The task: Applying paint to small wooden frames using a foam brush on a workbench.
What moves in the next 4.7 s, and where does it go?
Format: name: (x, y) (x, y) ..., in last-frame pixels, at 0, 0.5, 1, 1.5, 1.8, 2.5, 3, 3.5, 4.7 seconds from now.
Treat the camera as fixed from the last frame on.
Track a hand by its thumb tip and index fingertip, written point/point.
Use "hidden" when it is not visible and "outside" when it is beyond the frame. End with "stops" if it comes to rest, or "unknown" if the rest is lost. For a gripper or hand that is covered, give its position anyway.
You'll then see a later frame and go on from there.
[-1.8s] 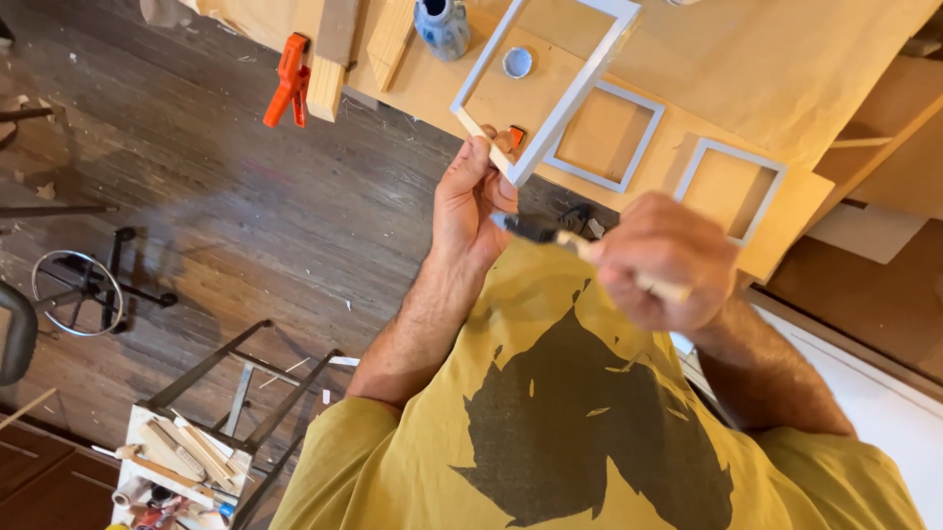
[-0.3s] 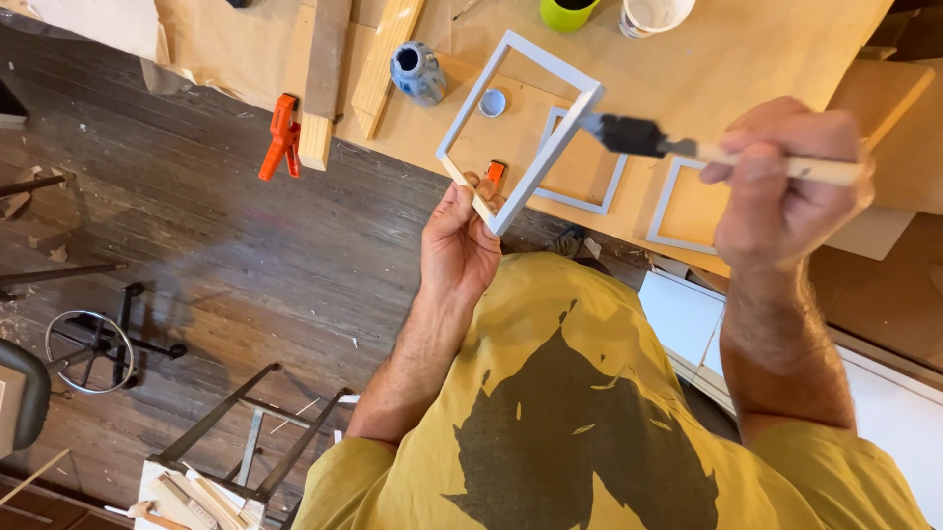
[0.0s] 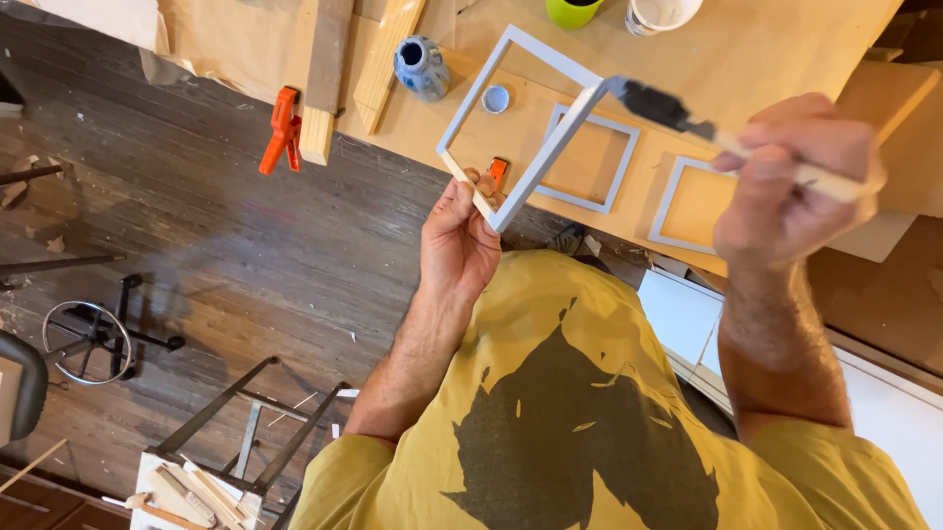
foam brush with wooden handle: (722, 138) (722, 135) (604, 219) (783, 114) (665, 153) (532, 100) (531, 91) (503, 169) (556, 248)
small blue-painted wooden frame: (522, 127) (518, 123) (518, 119) (517, 136) (494, 127) (382, 169) (387, 169) (466, 159) (508, 176)
left hand: (466, 184)/(474, 178) (464, 182)/(471, 176) (465, 179)/(473, 173) (479, 188)/(477, 181) (479, 186)/(481, 175) (384, 228)/(384, 218) (378, 225)/(373, 211) (440, 208)/(441, 193) (472, 224)/(473, 207)
right hand: (779, 136)/(764, 128) (767, 143)/(752, 130) (634, 223)/(629, 230) (856, 121)/(809, 107) (718, 150)/(707, 142) (546, 108)/(536, 96) (546, 98)/(539, 87) (534, 174)/(528, 168) (581, 232)/(575, 242)

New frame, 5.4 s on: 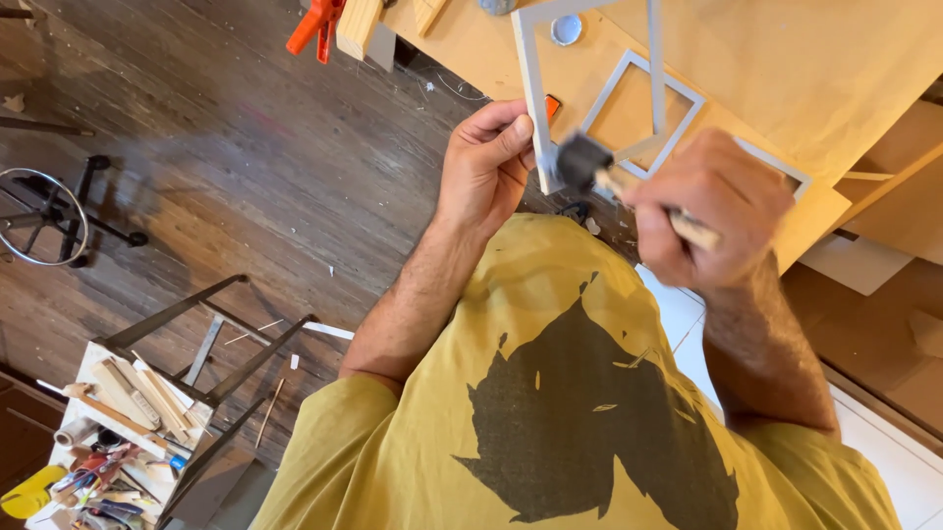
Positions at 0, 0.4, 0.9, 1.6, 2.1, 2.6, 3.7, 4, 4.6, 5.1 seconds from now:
foam brush with wooden handle: (622, 191) (639, 205) (640, 165) (656, 132) (676, 82) (703, 7) outside outside outside (932, 375)
small blue-painted wooden frame: (589, 81) (608, 68) (613, 65) (647, 93) (657, 119) (660, 129) (602, 28) (674, 50) (810, 119) (841, 80)
left hand: (527, 124)/(534, 106) (533, 110)/(544, 94) (535, 103)/(547, 88) (556, 116)/(571, 101) (568, 137)/(578, 127) (567, 148)/(582, 136) (507, 66)/(512, 72) (570, 74)/(579, 71) (725, 110)/(711, 124) (788, 41)/(794, 38)
right hand: (655, 181)/(639, 194) (669, 195)/(653, 199) (670, 179)/(656, 176) (696, 110)/(681, 98) (721, 42)/(703, 59) outside/(765, 24) outside outside outside outside/(942, 399)

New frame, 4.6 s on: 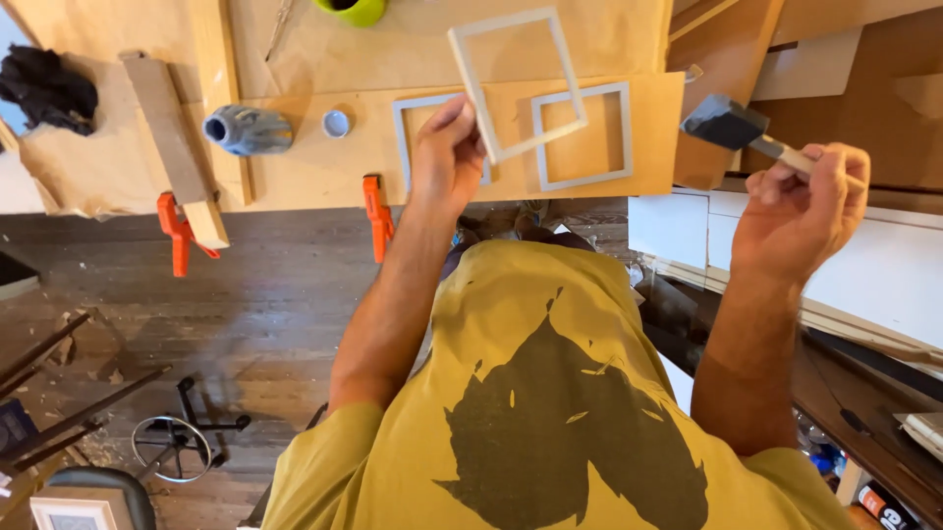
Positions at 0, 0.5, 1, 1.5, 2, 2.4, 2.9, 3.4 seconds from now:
foam brush with wooden handle: (781, 152) (833, 205) (789, 140) (595, 120) (702, 121) (643, 126) (579, 110) (562, 119)
small blue-painted wooden frame: (517, 84) outside (585, 11) hidden hidden hidden hidden hidden
small blue-painted wooden frame: (582, 137) (582, 137) (582, 137) (582, 137) (582, 137) (582, 137) (582, 137) (556, 149)
left hand: (472, 108)/(466, 129) outside (452, 110)/(463, 118) (444, 212)/(449, 202) (466, 200)/(477, 190) (499, 194)/(505, 182) (463, 212)/(470, 199) (490, 200)/(492, 183)
right hand: (829, 153)/(811, 166) (880, 213)/(860, 222) (787, 163)/(799, 170) (576, 139)/(590, 173) (679, 127)/(657, 146) (621, 135)/(602, 148) (560, 125)/(547, 150) (542, 132)/(528, 158)

